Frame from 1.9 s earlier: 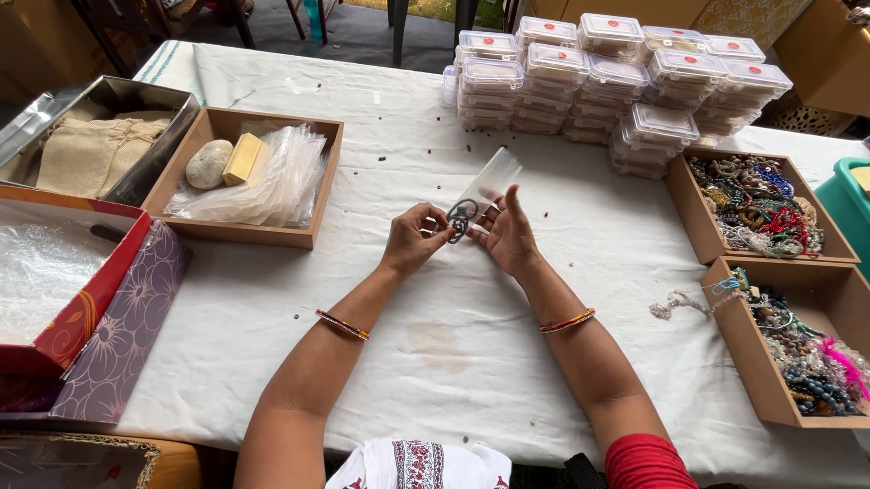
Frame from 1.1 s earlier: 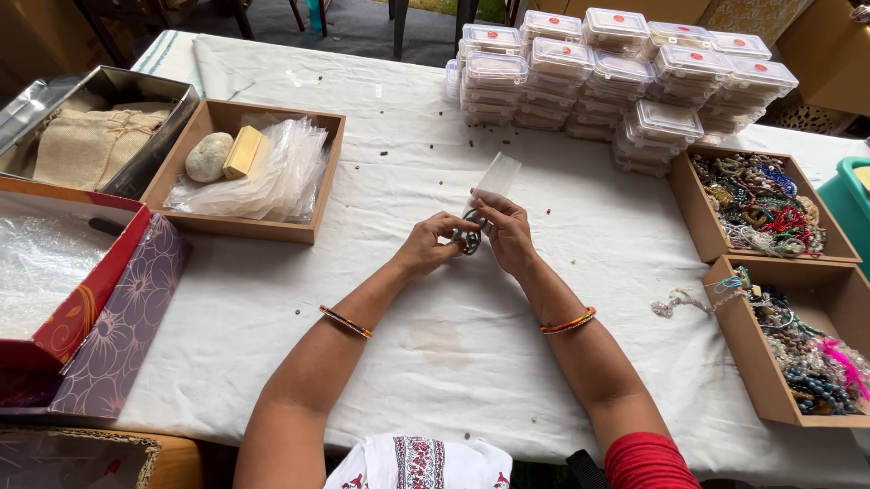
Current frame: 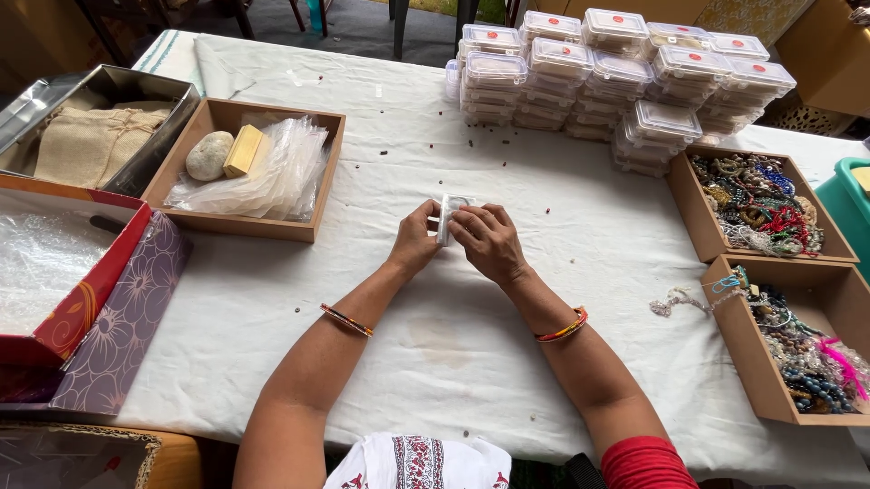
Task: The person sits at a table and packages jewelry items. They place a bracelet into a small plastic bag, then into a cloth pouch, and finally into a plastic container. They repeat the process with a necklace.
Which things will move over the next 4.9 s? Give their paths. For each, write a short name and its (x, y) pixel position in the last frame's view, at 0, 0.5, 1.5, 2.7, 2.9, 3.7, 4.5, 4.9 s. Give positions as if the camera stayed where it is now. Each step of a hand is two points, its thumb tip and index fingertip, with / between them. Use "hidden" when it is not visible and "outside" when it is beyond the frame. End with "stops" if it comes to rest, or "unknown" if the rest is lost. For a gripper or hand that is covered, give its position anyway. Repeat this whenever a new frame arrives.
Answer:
dark bracelet in small clear plastic bag: (450, 219) (441, 213) (456, 231) (473, 233) (471, 230) (472, 227) (506, 194) (513, 192)
beige drawstring cloth pouch: hidden hidden hidden hidden hidden (433, 198) (376, 231) (376, 231)
beige drawstring cloth pouch: hidden hidden hidden hidden hidden (468, 179) (468, 179) (398, 114)
left hand: (459, 231)/(447, 220) (441, 218)/(443, 203) (462, 231)/(459, 222) (181, 126)/(125, 118) (173, 134)/(134, 140) (423, 204)/(423, 208) (468, 238)/(468, 207) (351, 94)/(350, 99)
right hand: (458, 225)/(450, 222) (448, 233)/(443, 216) (462, 208)/(459, 209) (484, 205)/(488, 216) (484, 204)/(487, 215) (486, 201)/(488, 213) (534, 187)/(527, 195) (539, 188)/(534, 195)

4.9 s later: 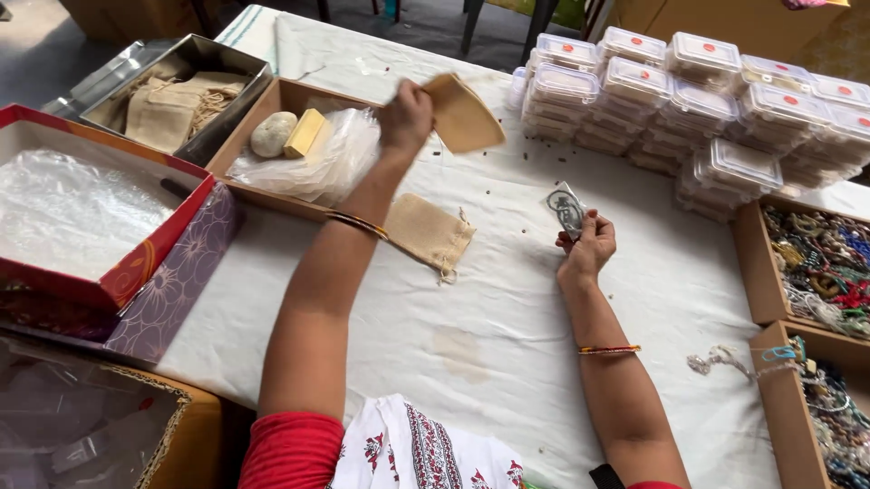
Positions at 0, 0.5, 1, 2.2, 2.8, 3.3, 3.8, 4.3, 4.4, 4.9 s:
dark bracelet in small clear plastic bag: (565, 209) (551, 213) (543, 215) (540, 210) (515, 226) (521, 227) (503, 227) hidden hidden hidden
beige drawstring cloth pouch: (428, 232) (428, 232) (428, 232) (501, 204) (496, 181) (521, 183) (500, 197) (510, 195) (512, 196) (513, 219)
beige drawstring cloth pouch: (462, 114) (169, 89) (179, 97) stops
left hand: (419, 88)/(417, 93) (210, 119)/(188, 118) (373, 110)/(356, 106) (470, 223)/(477, 205) (486, 215)/(499, 197) (502, 218)/(497, 205) (487, 201)/(488, 193) (501, 215)/(503, 200) (500, 214)/(502, 200) (509, 243)/(485, 199)
right hand: (594, 210)/(587, 216) (580, 208)/(573, 216) (570, 206)/(564, 215) (567, 211)/(563, 212) (533, 222)/(530, 229) (537, 222)/(535, 226) (514, 229)/(526, 227) (517, 230)/(538, 229) (513, 229)/(544, 216) (503, 251)/(511, 228)

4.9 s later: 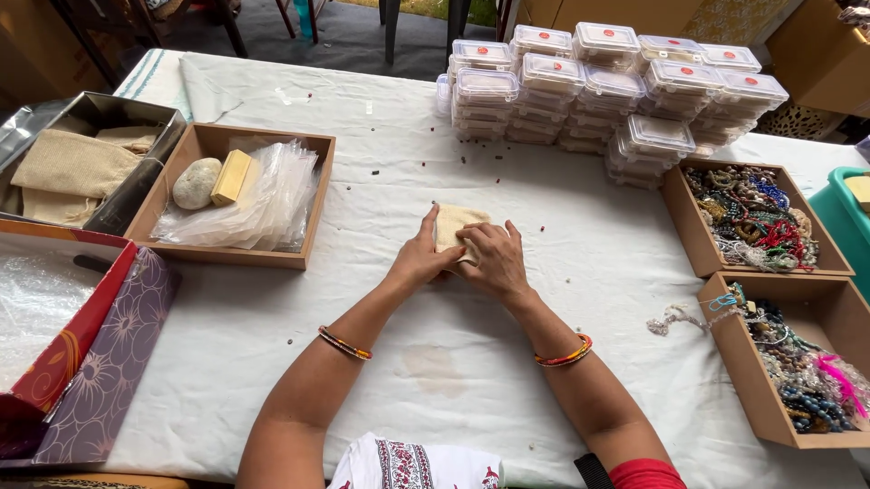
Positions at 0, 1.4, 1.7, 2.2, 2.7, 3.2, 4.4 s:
beige drawstring cloth pouch: (459, 228) (463, 222) (463, 225) (458, 222) (451, 223) (445, 237) (415, 227)
left hand: (462, 251)/(431, 211) (454, 242)/(447, 236) (453, 257)/(455, 236) (458, 257)/(461, 234) (461, 250)/(458, 233) (433, 223)/(422, 204) (398, 212)/(379, 194)
right hand: (458, 259)/(460, 235) (452, 247)/(468, 240) (462, 257)/(472, 243) (470, 250)/(475, 240) (459, 250)/(475, 241) (454, 258)/(467, 261) (476, 244)/(470, 239)

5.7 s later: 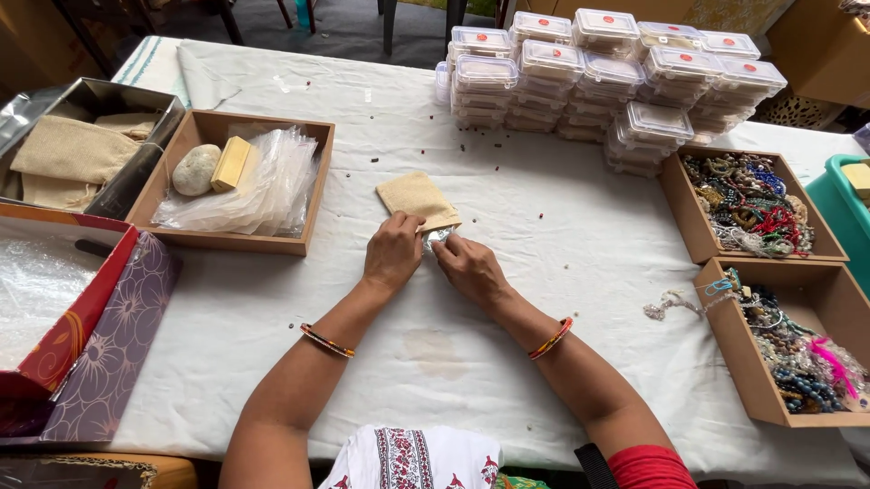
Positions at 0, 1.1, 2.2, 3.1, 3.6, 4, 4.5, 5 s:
dark bracelet in small clear plastic bag: (438, 238) hidden (416, 228) hidden hidden hidden hidden hidden
beige drawstring cloth pouch: (417, 202) (429, 197) (439, 200) (434, 204) (433, 201) (425, 202) (426, 201) (409, 195)
left hand: (422, 233)/(421, 221) (419, 231)/(411, 229) (413, 229)/(405, 217) (407, 231)/(399, 212) (411, 236)/(406, 217) (411, 232)/(401, 221) (414, 232)/(409, 231) (406, 230)/(407, 222)
right hand: (439, 251)/(436, 243) (424, 235)/(432, 236) (416, 237)/(419, 222) (417, 240)/(421, 226) (415, 233)/(425, 225) (418, 229)/(423, 223) (423, 231)/(425, 218) (420, 219)/(421, 210)

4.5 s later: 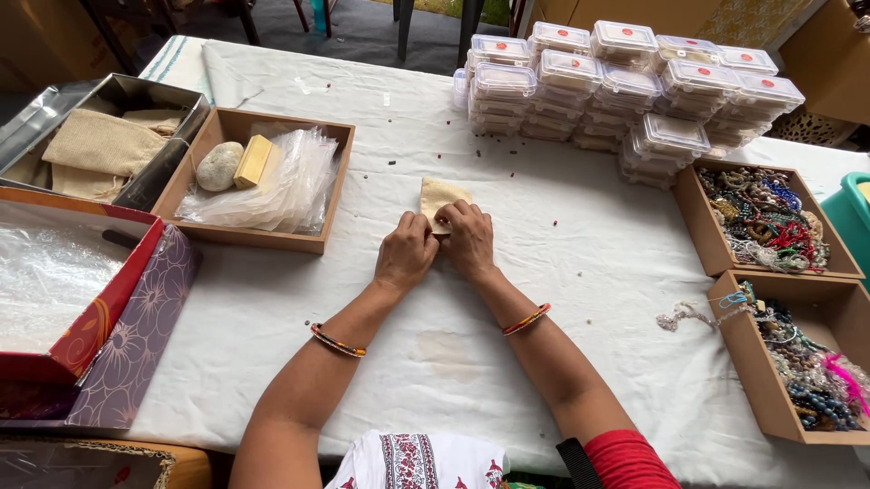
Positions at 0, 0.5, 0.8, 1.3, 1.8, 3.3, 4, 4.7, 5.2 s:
beige drawstring cloth pouch: (442, 202) (425, 196) (427, 205) (429, 208) (431, 212) (430, 214) (441, 220) (449, 227) (456, 238)
left hand: (430, 233)/(425, 232) (421, 231)/(422, 223) (420, 226)/(421, 217) (422, 231)/(428, 224) (415, 232)/(423, 216) (416, 228)/(429, 220) (431, 221)/(432, 215) (436, 219)/(442, 217) (451, 238)/(450, 228)
right hand: (438, 232)/(440, 220) (436, 221)/(437, 211) (437, 223)/(433, 208) (454, 225)/(453, 218) (424, 244)/(439, 222) (428, 249)/(439, 251) (451, 214)/(443, 212) (454, 221)/(449, 214) (469, 241)/(464, 233)

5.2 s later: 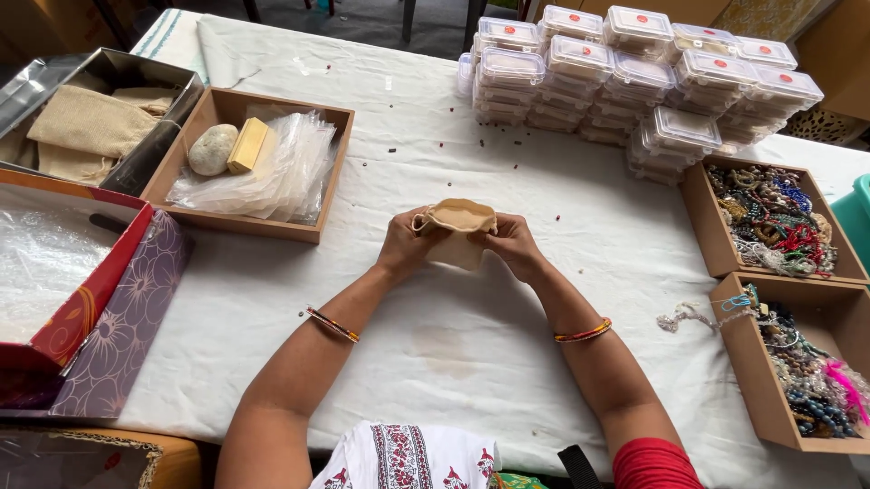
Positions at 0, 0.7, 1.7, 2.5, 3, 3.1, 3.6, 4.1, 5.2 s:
beige drawstring cloth pouch: (458, 232) (454, 248) (452, 237) (463, 255) (447, 258) (445, 257) (447, 253) (455, 250) (475, 229)
left hand: (454, 232)/(452, 222) (420, 290)/(431, 267) (452, 265)/(455, 254) (447, 267)/(454, 262) (442, 251)/(446, 240) (437, 245)/(438, 239) (440, 247)/(428, 235) (452, 240)/(444, 232) unknown
right hand: (471, 235)/(466, 227) (493, 282)/(491, 271) (469, 272)/(473, 271) (471, 273)/(467, 266) (458, 251)/(454, 241) (456, 249)/(451, 237) (460, 243)/(457, 226) (460, 245)/(458, 235) (483, 215)/(476, 214)

